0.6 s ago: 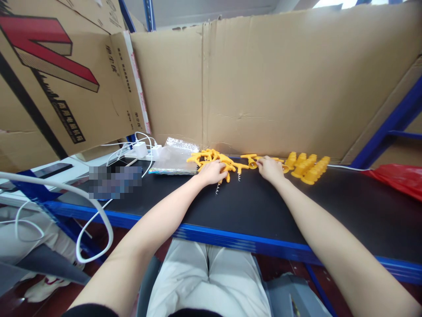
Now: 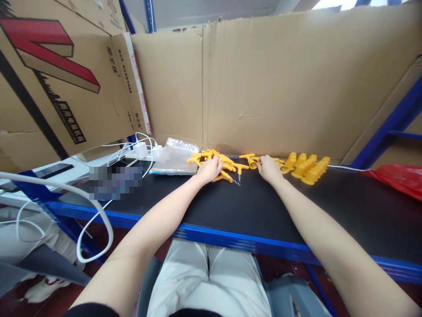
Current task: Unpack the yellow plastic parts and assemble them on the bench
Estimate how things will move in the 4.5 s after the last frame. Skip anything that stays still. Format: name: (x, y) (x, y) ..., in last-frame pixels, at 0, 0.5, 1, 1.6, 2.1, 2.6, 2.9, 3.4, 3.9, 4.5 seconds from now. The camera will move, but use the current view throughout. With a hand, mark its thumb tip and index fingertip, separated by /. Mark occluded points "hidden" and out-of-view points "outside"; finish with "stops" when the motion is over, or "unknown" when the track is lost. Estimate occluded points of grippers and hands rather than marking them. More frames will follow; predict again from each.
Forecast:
yellow corkscrew sleeve: (297, 173) hidden hidden hidden hidden (277, 176) (254, 170) (251, 165) (242, 167) (245, 166)
left hand: (222, 162)/(219, 163) (218, 158)/(218, 162) (215, 168)/(216, 164) (221, 166)/(217, 162) (222, 166)/(217, 164) (222, 165)/(218, 163) (221, 169)/(219, 167) (220, 170)/(219, 168) (218, 169)/(217, 165) (216, 169)/(215, 165)
right hand: (258, 163)/(258, 162) (278, 158)/(278, 152) unknown

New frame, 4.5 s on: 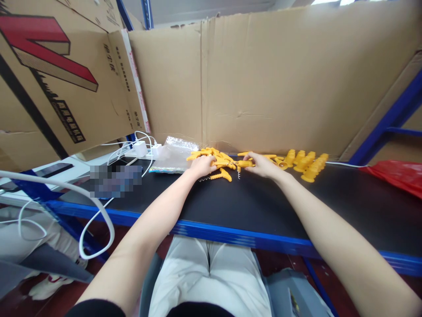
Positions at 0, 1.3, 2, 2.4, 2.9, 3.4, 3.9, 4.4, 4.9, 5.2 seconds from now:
yellow T-handle with metal screw: (222, 163) (221, 161) (221, 161) (220, 161) (220, 160) (221, 162) (221, 161) (233, 146) (249, 145) (239, 152)
yellow corkscrew sleeve: (245, 164) (241, 158) (240, 160) (238, 161) (237, 161) (237, 162) (236, 161) (251, 148) (261, 150) (248, 159)
left hand: (216, 167)/(214, 163) (217, 166)/(216, 161) (218, 165)/(215, 163) (217, 165)/(215, 162) (216, 165)/(214, 162) (217, 166)/(215, 163) (217, 166)/(215, 164) (220, 162)/(220, 146) (231, 171)/(233, 167) (240, 181)/(244, 179)
right hand: (245, 168)/(245, 163) (238, 165)/(239, 157) (241, 159)/(242, 164) (241, 166)/(239, 156) (240, 162)/(239, 159) (240, 158)/(241, 166) (240, 164)/(238, 160) (251, 151)/(256, 146) (255, 154)/(260, 147) (250, 161)/(246, 157)

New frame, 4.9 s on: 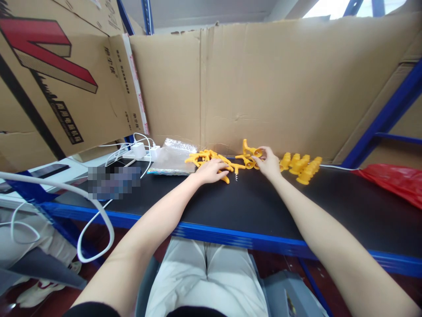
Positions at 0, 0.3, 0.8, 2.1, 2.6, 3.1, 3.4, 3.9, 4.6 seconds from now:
yellow T-handle with metal screw: (246, 148) (237, 154) stops
yellow corkscrew sleeve: (257, 153) (245, 161) (243, 163) (246, 165) (246, 165) (246, 165) (246, 165) hidden hidden
yellow T-handle with metal screw: (237, 168) (237, 168) (237, 168) (245, 177) (246, 177) (224, 155) (221, 161) (222, 166) (220, 165)
yellow corkscrew sleeve: hidden hidden hidden hidden hidden hidden (252, 170) (241, 169) (243, 166)
left hand: (229, 173)/(230, 169) (238, 183)/(241, 181) (239, 186)/(240, 186) (239, 178)/(248, 175) (241, 172)/(245, 174) (226, 160)/(227, 155) (217, 166)/(217, 160) (217, 168)/(216, 165) (215, 168)/(214, 164)
right hand: (252, 157)/(256, 150) (247, 164)/(243, 159) (247, 165)/(240, 159) (293, 164)/(300, 159) (297, 169)/(304, 164) unknown

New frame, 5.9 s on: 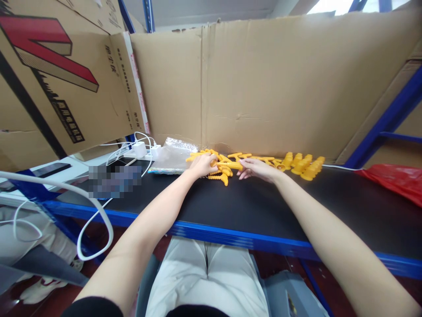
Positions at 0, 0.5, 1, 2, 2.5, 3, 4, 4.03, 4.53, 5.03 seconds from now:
yellow T-handle with metal screw: (221, 165) (221, 164) (221, 164) (221, 163) (221, 164) (221, 159) (266, 149) (267, 149) (270, 157) (270, 158)
yellow corkscrew sleeve: (235, 166) (235, 165) (235, 164) (235, 163) (235, 163) (237, 160) (276, 154) (278, 154) (276, 164) (276, 165)
right hand: (239, 162)/(237, 164) (239, 163)/(239, 166) (238, 167)/(239, 161) (238, 168)/(237, 159) (238, 167)/(237, 161) (240, 162)/(242, 158) (273, 159)/(275, 151) (275, 159)/(276, 151) (273, 168)/(273, 161) (291, 159)/(289, 151)

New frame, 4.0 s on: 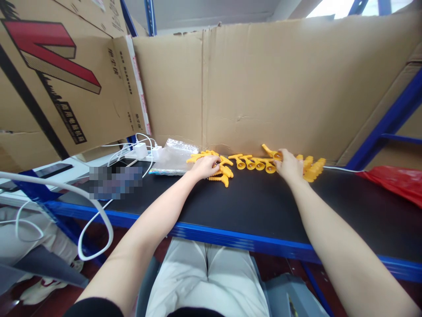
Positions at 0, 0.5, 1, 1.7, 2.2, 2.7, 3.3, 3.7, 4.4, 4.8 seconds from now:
yellow T-handle with metal screw: (268, 151) (270, 159) stops
yellow corkscrew sleeve: (278, 156) (277, 166) (276, 166) (276, 166) (276, 166) (276, 166) (276, 166) (276, 166) hidden hidden
yellow T-handle with metal screw: (222, 179) (222, 179) (222, 179) (227, 178) (229, 176) (229, 174) (231, 179) (233, 184) (238, 184) (226, 167)
yellow corkscrew sleeve: hidden hidden hidden hidden hidden hidden (248, 175) (247, 172) (258, 174) (263, 174)
left hand: (217, 166)/(221, 163) (218, 167)/(220, 166) (218, 167)/(221, 168) (224, 179)/(227, 178) (224, 178)/(230, 174) (226, 178)/(233, 171) (228, 177)/(235, 177) (231, 182)/(241, 183) (232, 184)/(239, 184) (221, 171)/(226, 166)
right hand: (275, 160)/(277, 153) (274, 170)/(274, 163) (292, 160)/(289, 153) (290, 170)/(286, 161) (293, 165)/(295, 161) unknown

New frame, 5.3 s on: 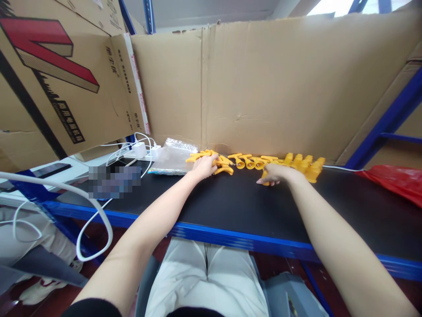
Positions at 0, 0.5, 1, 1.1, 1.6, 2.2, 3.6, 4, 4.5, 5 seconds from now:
yellow corkscrew sleeve: (265, 178) (248, 171) (246, 167) (247, 166) (241, 165) (239, 166) stops
right hand: (257, 183)/(265, 181) (249, 177)/(250, 171) (248, 172)/(248, 168) (249, 172)/(248, 168) (239, 169)/(235, 162) (237, 169)/(232, 162) (239, 165)/(238, 162) (240, 164)/(239, 163) (240, 164)/(240, 164) (241, 159)/(241, 171)

